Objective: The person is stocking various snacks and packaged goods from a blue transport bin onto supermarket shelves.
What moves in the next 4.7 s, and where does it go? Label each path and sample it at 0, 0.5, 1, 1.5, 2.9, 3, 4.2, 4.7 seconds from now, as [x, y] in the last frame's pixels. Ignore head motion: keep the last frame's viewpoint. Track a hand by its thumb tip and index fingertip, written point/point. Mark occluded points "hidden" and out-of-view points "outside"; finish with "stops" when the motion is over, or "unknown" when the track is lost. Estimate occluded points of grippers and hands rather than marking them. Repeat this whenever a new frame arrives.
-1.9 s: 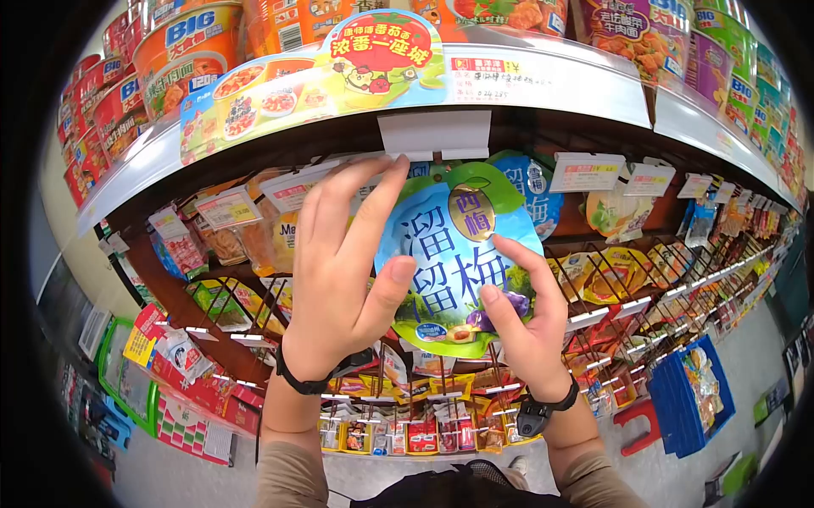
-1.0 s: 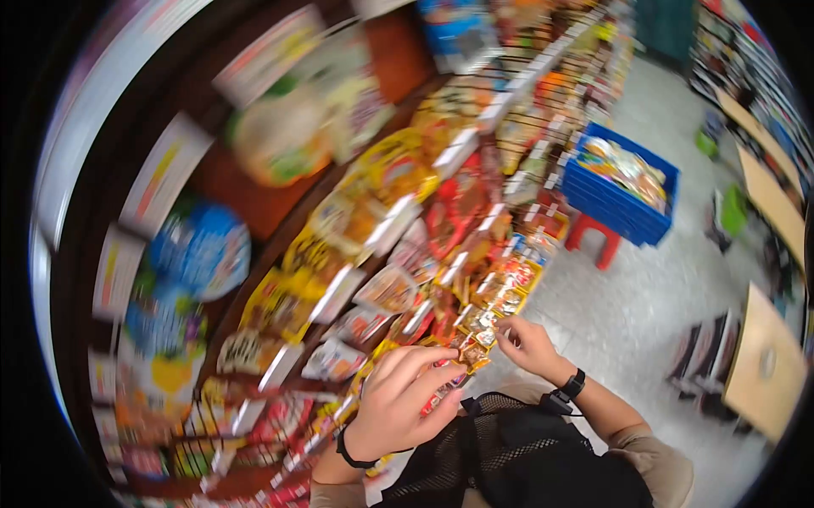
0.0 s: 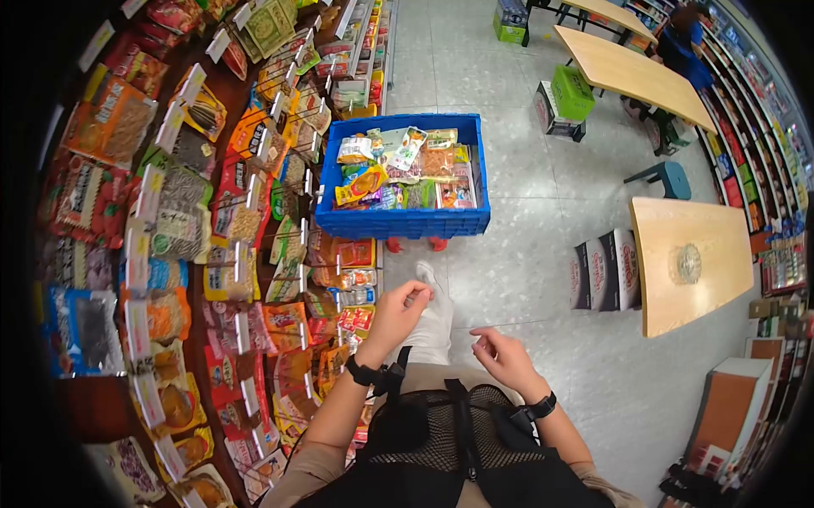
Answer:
small white snack packet with green print: [406, 150] [406, 150] [409, 149] [538, 59] outside outside hidden hidden
left hand: [427, 293]/[429, 293] [398, 171]/[401, 175] [411, 169]/[401, 181] [526, 75]/[523, 75] [407, 1]/[405, 5] [402, 5]/[400, 9] [450, 47]/[446, 50] [420, 82]/[416, 83]
right hand: [480, 347]/[479, 335] [473, 163]/[473, 156] [484, 127]/[481, 126] [553, 81]/[550, 70] [421, 0]/[419, 5] [415, 1]/[413, 6] [376, 51]/[375, 55] [375, 74]/[372, 78]

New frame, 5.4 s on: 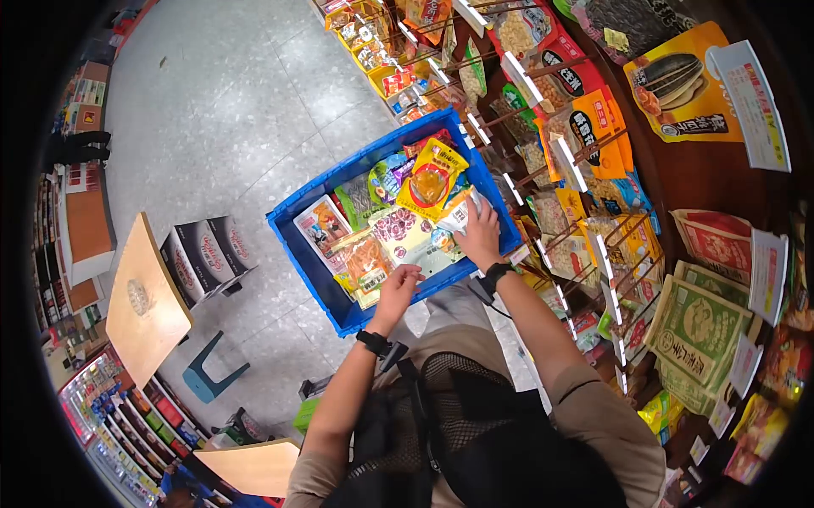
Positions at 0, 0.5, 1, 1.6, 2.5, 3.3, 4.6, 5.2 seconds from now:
white and orange potato snack bag: [463, 213] [398, 343] [431, 427] [503, 504] outside outside hidden hidden
left hand: [415, 274]/[420, 270] [358, 336]/[375, 331] [411, 457]/[435, 428] outside/[518, 506] outside outside [609, 466]/[612, 462] [581, 490]/[582, 487]
right hand: [457, 234]/[471, 197] [423, 351]/[396, 335] [436, 475]/[455, 455] outside outside outside outside outside

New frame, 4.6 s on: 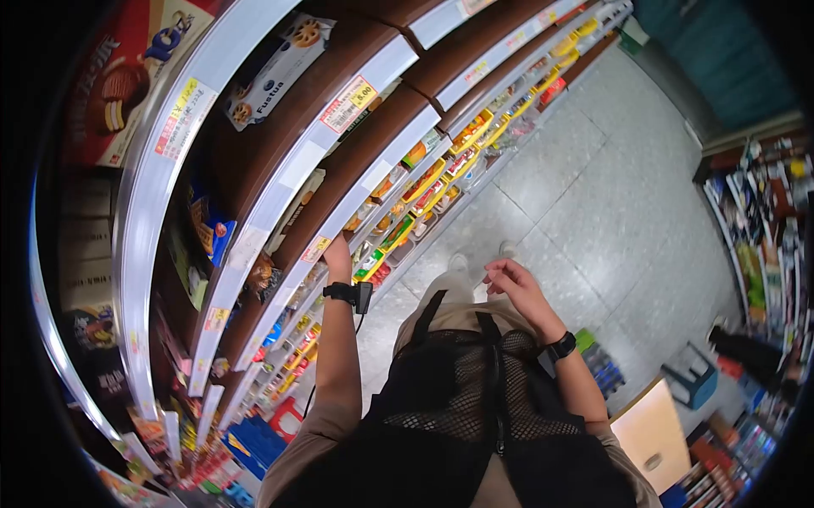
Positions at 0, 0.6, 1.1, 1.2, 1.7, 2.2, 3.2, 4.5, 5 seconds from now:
yellow dried tofu pouch: [239, 444] [239, 444] [239, 444] [239, 444] [239, 444] [239, 444] [239, 444] [250, 471] outside
left hand: [337, 225]/[330, 222] [382, 308]/[378, 303] [499, 416]/[502, 412] [493, 424]/[496, 420] [407, 435]/[409, 428] [381, 469]/[383, 464] [285, 487]/[287, 485] [260, 486]/[261, 483] outside
right hand: [494, 273]/[486, 270] [510, 242]/[506, 245] [377, 346]/[374, 352] [359, 374]/[359, 381] [321, 436]/[323, 441] [279, 460]/[280, 462] [250, 472]/[252, 474] [250, 477]/[251, 474] outside

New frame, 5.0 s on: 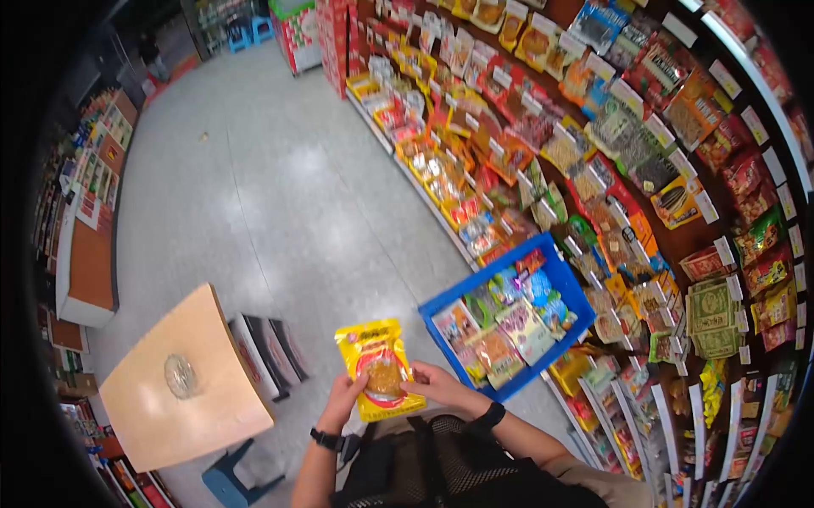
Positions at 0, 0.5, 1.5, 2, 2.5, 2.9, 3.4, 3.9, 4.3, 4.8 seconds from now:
yellow dried tofu pouch: [380, 370] [352, 284] [366, 95] [395, 55] [419, 26] [409, 14] [387, 10] [389, 7] [400, 21] [443, 41]
left hand: [367, 375]/[373, 374] [336, 285]/[340, 296] [350, 74]/[351, 85] [385, 33]/[385, 42] [414, 7]/[416, 14] outside/[402, 0] outside outside/[385, 1] [399, 4]/[401, 11] [435, 21]/[441, 25]
right hand: [402, 385]/[395, 375] [376, 289]/[367, 287] [376, 85]/[373, 90] [405, 47]/[401, 51] [424, 16]/[442, 16] [409, 5]/[422, 7] [382, 3]/[390, 5] outside [396, 8]/[400, 11] [435, 24]/[455, 33]

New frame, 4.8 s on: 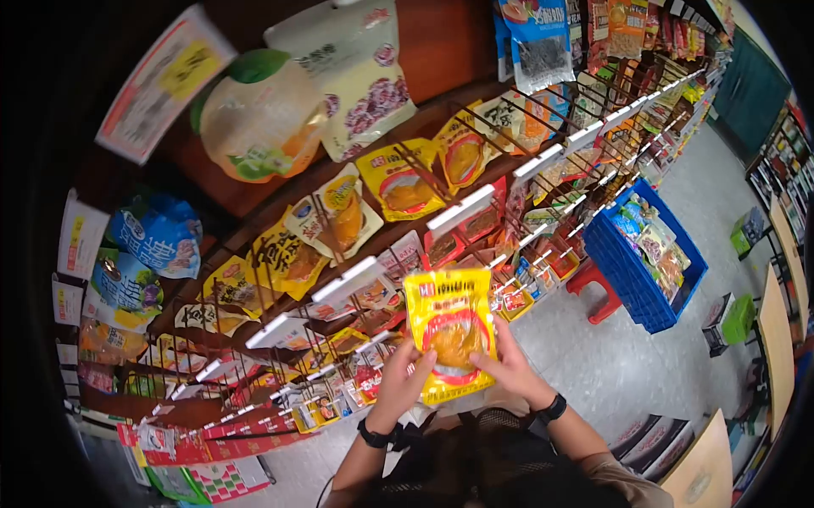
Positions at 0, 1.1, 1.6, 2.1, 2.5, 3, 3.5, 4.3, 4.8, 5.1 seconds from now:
yellow dried tofu pouch: [452, 334] [469, 272] [468, 280] [476, 273] [473, 277] [476, 274] [475, 275] [458, 264] [408, 212] [381, 184]
left hand: [432, 355]/[431, 339] [453, 304]/[452, 282] [435, 319]/[440, 303] [433, 313]/[436, 285] [433, 323]/[435, 288] [433, 321]/[435, 285] [437, 323]/[437, 288] [432, 307]/[424, 272] [408, 248]/[401, 231] [427, 232]/[431, 223]
right hand: [471, 357]/[478, 312] [497, 290]/[511, 237] [483, 300]/[505, 258] [486, 289]/[510, 251] [482, 295]/[506, 259] [486, 289]/[508, 255] [486, 288]/[507, 252] [466, 275]/[481, 243] [502, 330]/[522, 304] [600, 354]/[604, 345]

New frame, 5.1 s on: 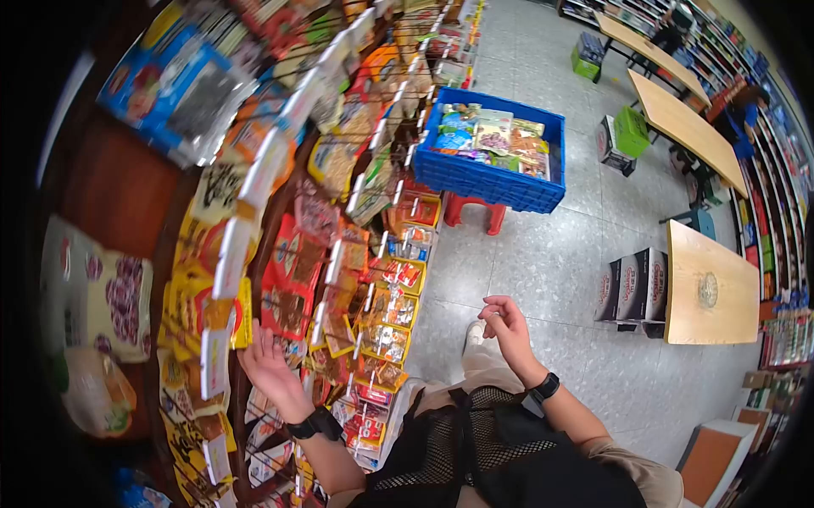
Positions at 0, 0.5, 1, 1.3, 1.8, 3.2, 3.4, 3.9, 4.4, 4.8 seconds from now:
pale green sour plum pouch: [492, 132] [492, 132] [492, 132] [492, 132] [504, 117] [589, 276] [583, 341] [447, 435] [183, 367] [118, 349]
left hand: [245, 345]/[246, 329] [312, 259]/[311, 246] [483, 148]/[482, 148] [479, 120]/[481, 126] [478, 143]/[478, 151] [623, 283]/[603, 286] [618, 340]/[599, 341] [517, 442]/[477, 445] unknown
right hand: [487, 315]/[486, 301] [561, 250]/[557, 247] [541, 186]/[538, 187] [517, 158]/[517, 162] [509, 131]/[512, 136] [609, 267]/[596, 270] [609, 319]/[585, 315] [549, 385]/[496, 336] [282, 368]/[206, 275] [189, 397]/[125, 329]

